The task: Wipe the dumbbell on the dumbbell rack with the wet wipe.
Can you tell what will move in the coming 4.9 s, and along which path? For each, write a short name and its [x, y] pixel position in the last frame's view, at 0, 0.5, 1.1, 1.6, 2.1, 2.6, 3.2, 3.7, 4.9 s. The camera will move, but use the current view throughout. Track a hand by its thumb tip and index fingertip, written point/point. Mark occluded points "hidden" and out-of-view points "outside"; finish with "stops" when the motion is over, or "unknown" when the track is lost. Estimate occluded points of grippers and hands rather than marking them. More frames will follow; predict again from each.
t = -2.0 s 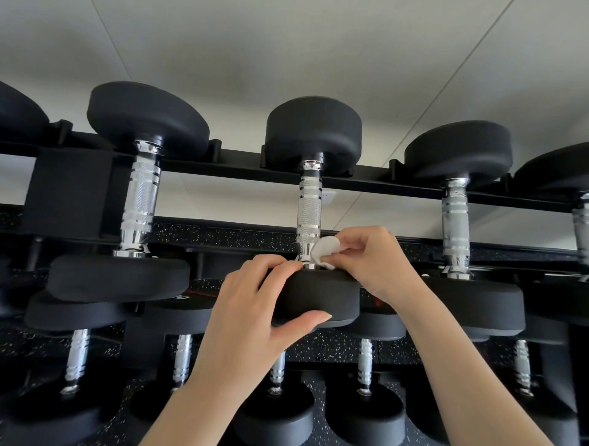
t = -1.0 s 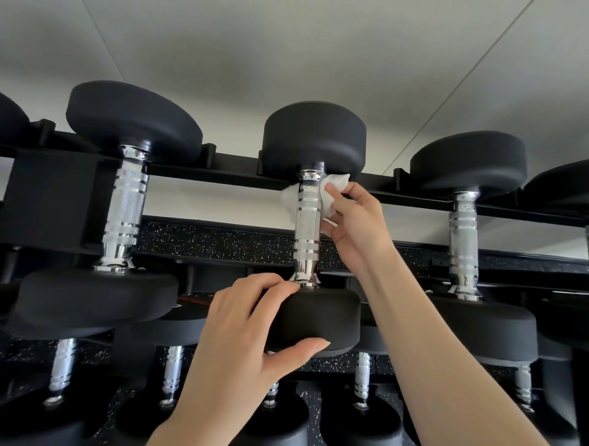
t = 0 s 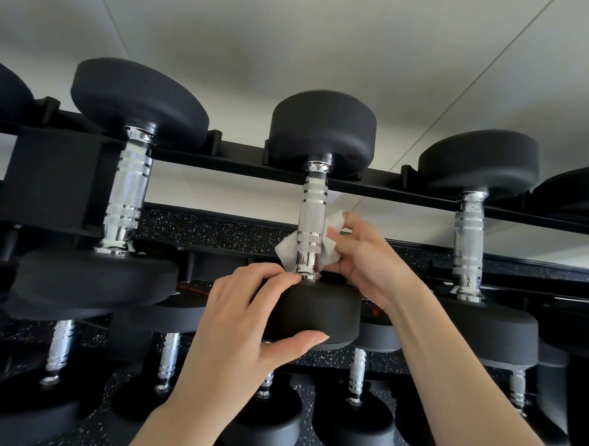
white wet wipe: [318, 242] [324, 255] [291, 253] [286, 255] [298, 198] [295, 164] [338, 205] [552, 261] [473, 196]
left hand: [325, 327]/[302, 278] [324, 328]/[300, 279] [310, 340]/[291, 277] [308, 341]/[289, 276] [306, 342]/[288, 276] [306, 340]/[289, 277] [311, 344]/[291, 281] [482, 348]/[440, 284] [533, 365]/[484, 298]
right hand: [322, 231]/[317, 228] [317, 258]/[323, 255] [283, 258]/[282, 255] [279, 256]/[283, 255] [290, 197]/[293, 197] [307, 163]/[302, 166] [343, 190]/[340, 190] [563, 243]/[563, 241] [479, 202]/[475, 193]

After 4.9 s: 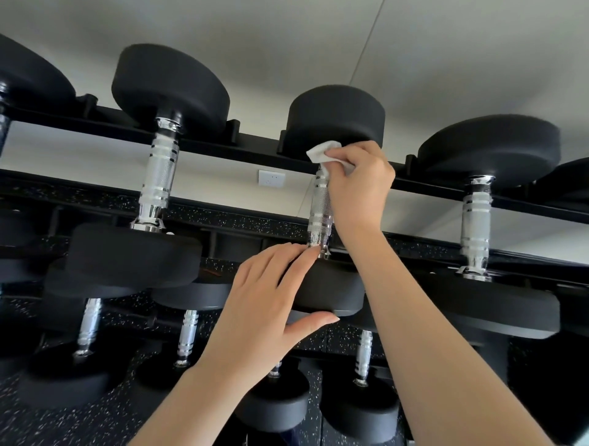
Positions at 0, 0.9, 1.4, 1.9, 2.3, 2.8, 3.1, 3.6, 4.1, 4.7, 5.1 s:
white wet wipe: [327, 154] [334, 243] [339, 205] [335, 178] [327, 178] [328, 228] [339, 234] [332, 238] [302, 234] [318, 220] [319, 172]
left hand: [337, 309]/[314, 249] [334, 311]/[309, 252] [334, 312]/[309, 253] [335, 311]/[309, 253] [335, 310]/[309, 251] [335, 312]/[310, 251] [336, 311]/[311, 253] [330, 314]/[309, 251] [321, 315]/[298, 249] [317, 316]/[291, 250] [314, 314]/[291, 251]
right hand: [333, 161]/[329, 152] [332, 246]/[334, 248] [334, 197]/[337, 203] [339, 172]/[344, 176] [334, 172]/[336, 169] [328, 215]/[330, 212] [330, 231]/[343, 235] [324, 240]/[321, 238] [286, 234]/[294, 231] [298, 205]/[308, 209] [309, 153]/[319, 162]

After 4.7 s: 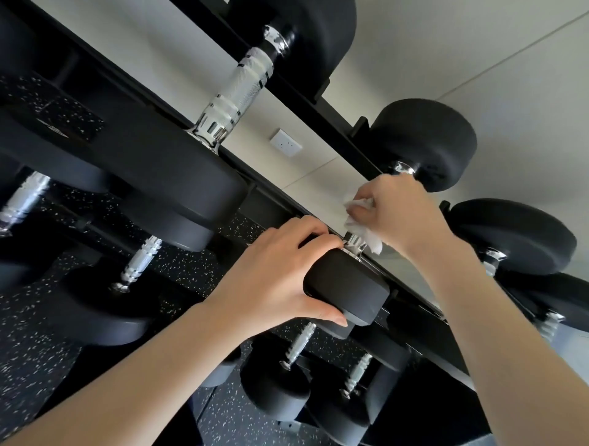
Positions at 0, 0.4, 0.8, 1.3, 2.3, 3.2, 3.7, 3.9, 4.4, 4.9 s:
white wet wipe: [363, 223] [383, 180] [395, 171] [411, 216] [512, 277] [483, 261] [463, 317] [466, 324] [471, 326] [486, 293]
left hand: [347, 320]/[339, 244] [348, 318]/[338, 244] [348, 317]/[342, 246] [349, 318]/[338, 246] [501, 398]/[478, 339] [496, 395]/[474, 339] [497, 399]/[477, 341] [499, 399]/[477, 341] [498, 396]/[470, 338] [499, 399]/[481, 342]
right hand: [352, 201]/[356, 208] [388, 158]/[388, 170] [393, 170]/[395, 162] [414, 213]/[407, 224] [515, 283]/[516, 273] [489, 264]/[488, 258] [460, 321]/[462, 318] [465, 327]/[468, 325] [461, 328]/[475, 331] [480, 289]/[484, 292]

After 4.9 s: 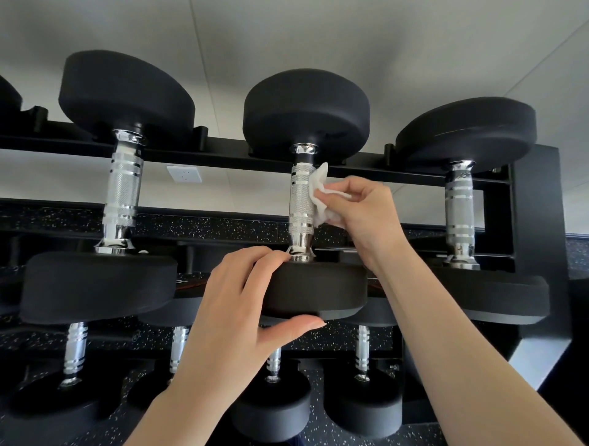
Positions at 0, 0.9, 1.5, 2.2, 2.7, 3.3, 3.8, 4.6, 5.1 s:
white wet wipe: [322, 195] [315, 166] [314, 198] [318, 241] [297, 241] [277, 237] [281, 188] [312, 164] [428, 211]
left hand: [322, 314]/[293, 257] [323, 308]/[292, 256] [325, 309]/[293, 257] [319, 318]/[286, 252] [306, 323]/[276, 256] [292, 318]/[257, 261] [291, 317]/[256, 260] [293, 319]/[259, 262] [363, 309]/[326, 242]
right hand: [313, 195]/[319, 196] [315, 160]/[307, 159] [313, 192]/[309, 187] [309, 240]/[316, 247] [286, 251]/[283, 253] [272, 238]/[285, 241] [279, 176]/[289, 183] [309, 158]/[317, 157] [427, 200]/[429, 205]

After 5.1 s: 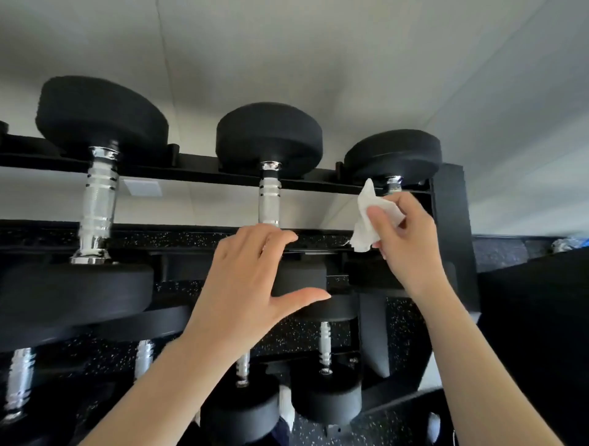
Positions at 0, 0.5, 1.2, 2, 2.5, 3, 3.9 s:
white wet wipe: [372, 215] [454, 208] [400, 183] [408, 247] [414, 247] [411, 221] [398, 192]
left hand: [328, 290]/[295, 242] [450, 289]/[408, 258] [451, 289]/[411, 258] [451, 290]/[411, 259] [452, 291]/[409, 261] [451, 293]/[412, 259] [459, 287]/[412, 258]
right hand: [371, 206]/[372, 211] [453, 201]/[455, 204] [403, 180]/[401, 176] [404, 253]/[408, 247] [409, 255]/[418, 254] [404, 223]/[407, 222] [398, 189]/[396, 187]

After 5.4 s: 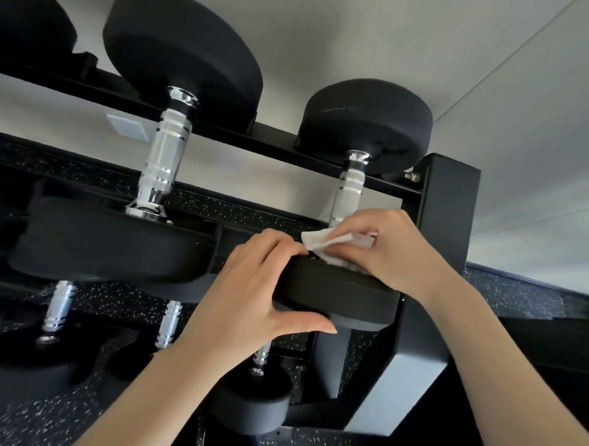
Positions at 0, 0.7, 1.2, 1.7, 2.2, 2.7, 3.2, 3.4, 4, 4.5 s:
white wet wipe: [331, 245] [314, 238] [340, 215] [344, 168] [359, 182] [455, 251] [431, 390] [401, 433] [297, 391] [273, 324]
left hand: [339, 326]/[312, 259] [328, 323]/[308, 261] [328, 325]/[306, 259] [325, 325]/[307, 260] [328, 320]/[306, 257] [328, 330]/[309, 248] [286, 392]/[256, 300] outside/[247, 373] [249, 435]/[238, 381] [248, 424]/[240, 378]
right hand: [324, 247]/[321, 245] [311, 243]/[327, 249] [320, 199]/[333, 205] [341, 152]/[353, 172] [357, 174]/[366, 180] [459, 236]/[462, 243] [433, 372]/[436, 390] [404, 418]/[405, 425] [299, 386]/[299, 384] [276, 326]/[276, 323]

